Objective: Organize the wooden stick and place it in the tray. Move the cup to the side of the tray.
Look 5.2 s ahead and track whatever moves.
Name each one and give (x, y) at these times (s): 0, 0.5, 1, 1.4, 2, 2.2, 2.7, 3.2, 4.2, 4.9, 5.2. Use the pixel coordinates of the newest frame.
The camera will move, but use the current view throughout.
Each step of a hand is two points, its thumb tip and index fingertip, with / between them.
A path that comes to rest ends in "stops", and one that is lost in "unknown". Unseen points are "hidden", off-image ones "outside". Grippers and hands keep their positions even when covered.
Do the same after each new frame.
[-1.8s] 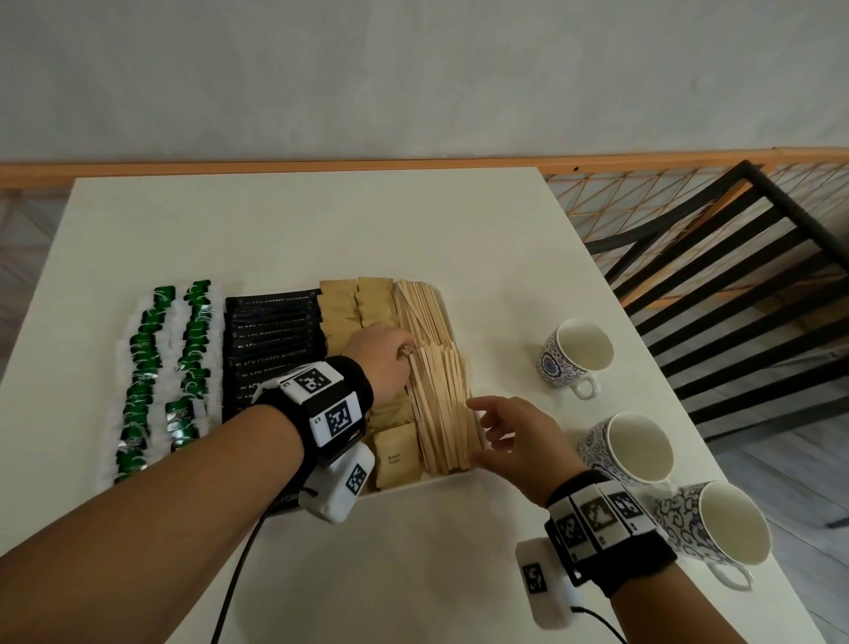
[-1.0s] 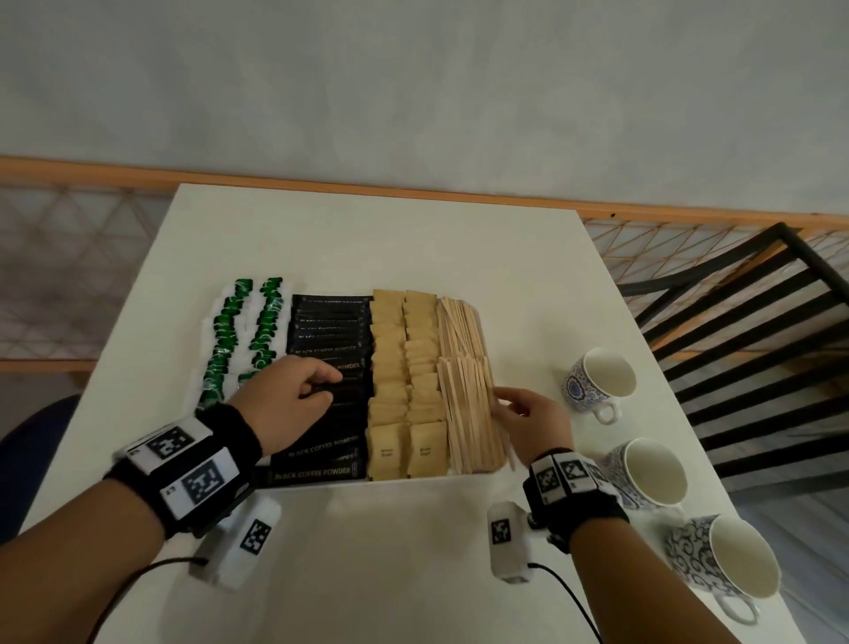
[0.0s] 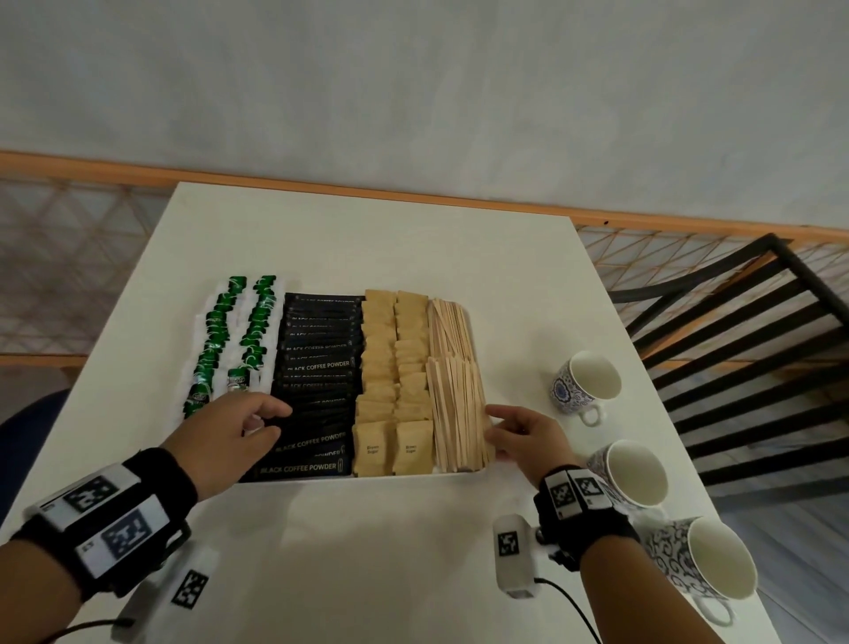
left hand: (277, 426)/(295, 411) (277, 431)/(282, 424) (288, 456)/(283, 438) (278, 441)/(285, 428) (215, 484)/(222, 460) (204, 490)/(211, 472) (229, 462)/(248, 435) (329, 446)/(332, 430) (239, 394)/(236, 381) (162, 471)/(171, 458) (173, 469)/(179, 462)
right hand: (486, 435)/(484, 413) (482, 397)/(480, 394) (316, 425)/(325, 417) (346, 429)/(335, 421) (285, 458)/(290, 440) (285, 454)/(296, 448) (291, 443)/(289, 436) (469, 418)/(473, 394) (484, 422)/(492, 404) (490, 467)/(484, 447) (492, 465)/(486, 445)

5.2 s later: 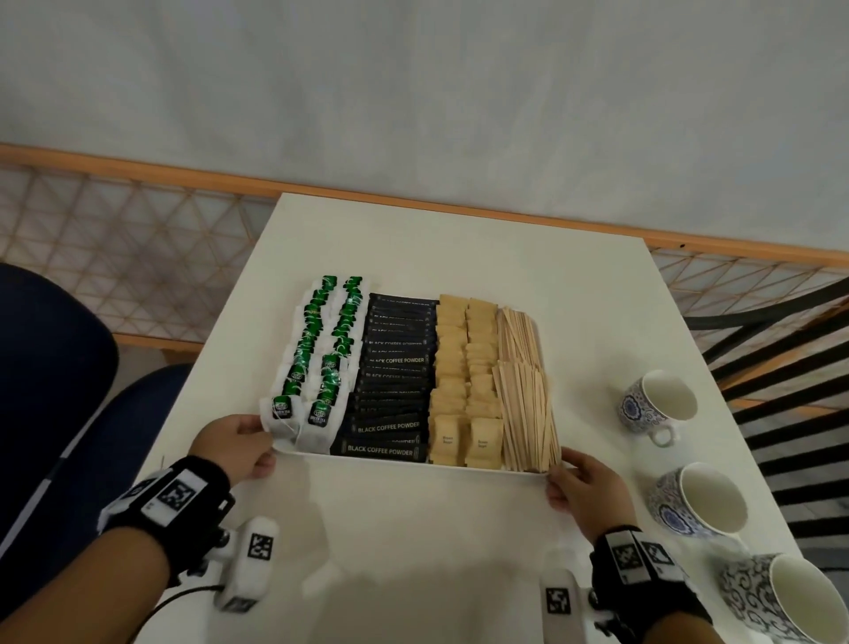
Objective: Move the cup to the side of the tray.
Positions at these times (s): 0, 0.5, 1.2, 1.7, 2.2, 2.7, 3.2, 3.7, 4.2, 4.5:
white tray of sachets and stirrers: (413, 380) (408, 304) (414, 253) stops
blue patterned cup: (658, 404) (658, 404) (658, 404) (658, 404) (658, 404) (658, 404) (658, 404) (657, 396) (583, 313) (554, 259)
blue patterned cup: (699, 502) (699, 502) (699, 502) (699, 502) (699, 502) (699, 502) (700, 497) (594, 412) (522, 344) (486, 304)
left hand: (271, 437)/(276, 431) (286, 351)/(293, 346) (307, 287)/(308, 284) (304, 280)/(310, 284) (303, 327)/(312, 332) (638, 486)/(638, 432) (740, 546)/(707, 447) (630, 449)/(592, 369) (553, 372)/(523, 305) (511, 329)/(487, 266)
right hand: (555, 472)/(550, 453) (526, 373)/(521, 364) (520, 304)/(518, 296) (521, 310)/(522, 297) (512, 344)/(520, 331) (699, 339)/(682, 323) (736, 439)/(722, 410) (647, 419)/(652, 358) (585, 334)/(578, 285) (551, 275)/(561, 231)

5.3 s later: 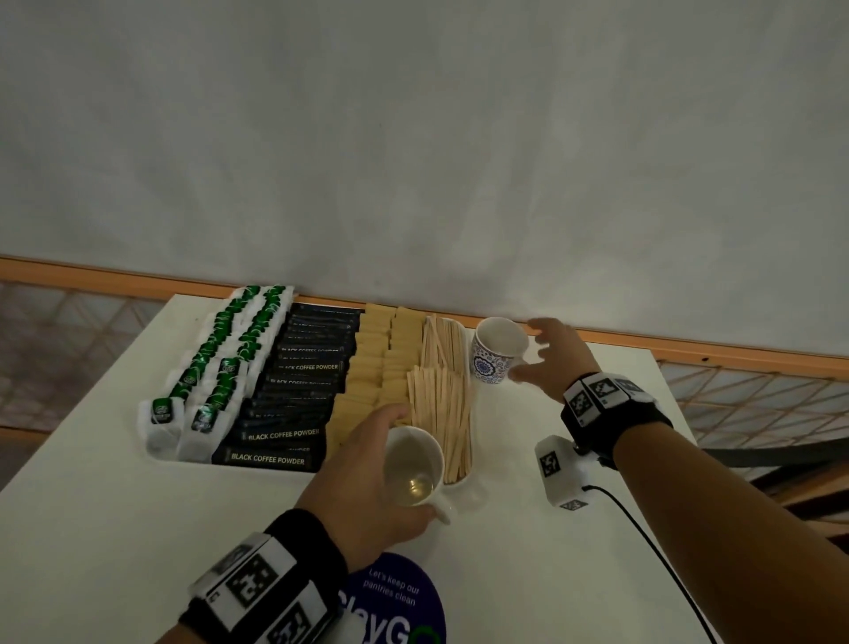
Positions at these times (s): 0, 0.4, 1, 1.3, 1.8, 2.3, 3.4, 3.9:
blue patterned cup: (497, 349) (497, 345) (496, 333) stops
blue patterned cup: (411, 467) (427, 457) (439, 455) (442, 456) (452, 423) (520, 381) (503, 375) (503, 376)
left hand: (440, 519)/(413, 405) (457, 508)/(428, 397) (468, 506)/(438, 395) (473, 503)/(441, 395) (491, 459)/(440, 364) (459, 459)/(474, 434) (500, 459)/(475, 398) (498, 477)/(480, 423)
right hand: (507, 372)/(530, 322) (520, 357)/(522, 368) (520, 343)/(520, 349) (519, 342)/(530, 337) (485, 455)/(485, 450) (555, 398)/(551, 401) (532, 392)/(531, 394) (538, 400)/(539, 393)

